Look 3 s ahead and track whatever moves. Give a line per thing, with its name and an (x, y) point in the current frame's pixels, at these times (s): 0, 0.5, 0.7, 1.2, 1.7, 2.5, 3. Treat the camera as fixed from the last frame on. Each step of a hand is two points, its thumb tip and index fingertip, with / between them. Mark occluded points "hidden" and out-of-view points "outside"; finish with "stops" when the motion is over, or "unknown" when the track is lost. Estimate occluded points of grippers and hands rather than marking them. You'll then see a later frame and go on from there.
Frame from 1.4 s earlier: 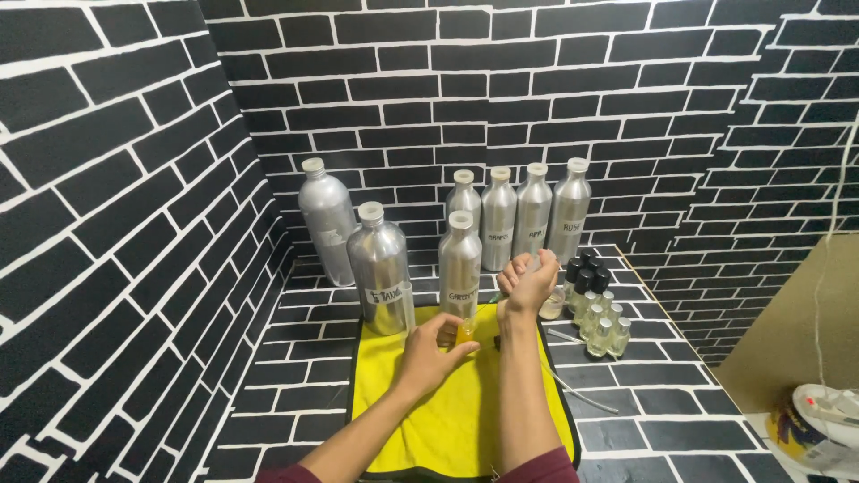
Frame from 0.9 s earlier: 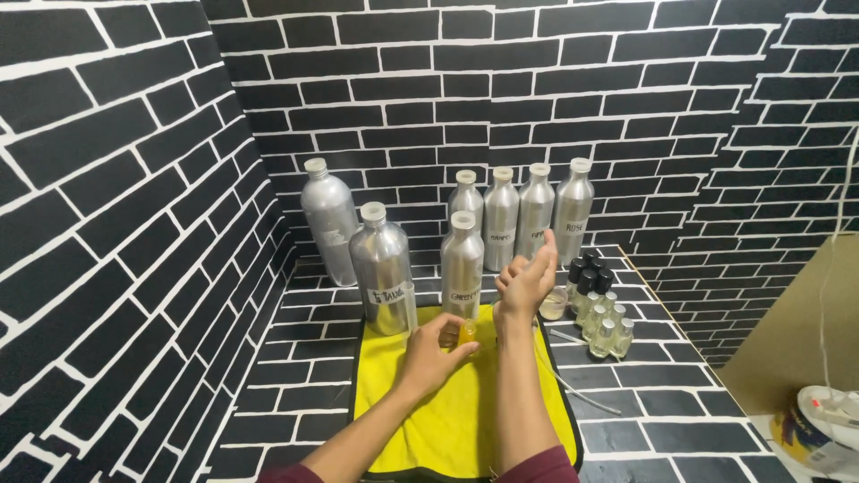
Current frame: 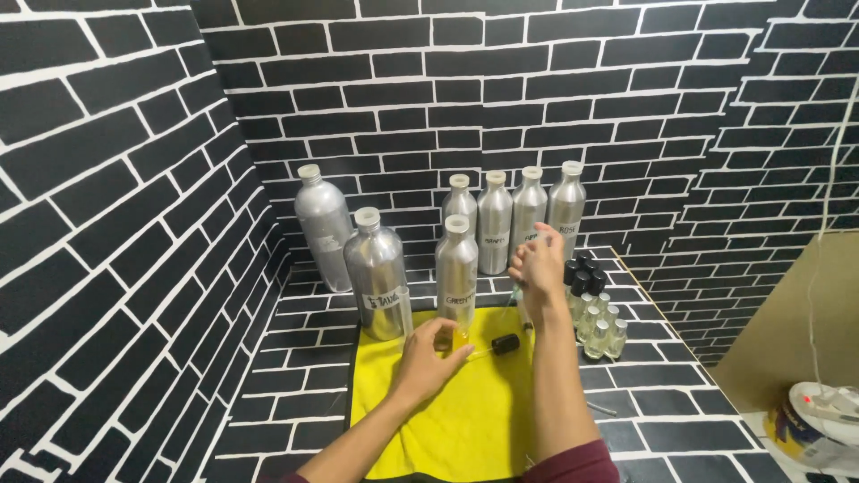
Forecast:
clear plastic syringe: (521, 279) (512, 287) (510, 295) (499, 312) (502, 316) (502, 316) hidden
black spray cap with dip tube: (505, 345) (505, 345) (505, 345) (505, 345) (505, 333) (506, 308) (491, 316)
right hand: (526, 249)/(534, 222) (497, 295)/(498, 271) (495, 305)/(499, 276) (506, 308)/(497, 296) (508, 345)/(493, 330) (507, 294)/(497, 298) (492, 306)/(478, 304)

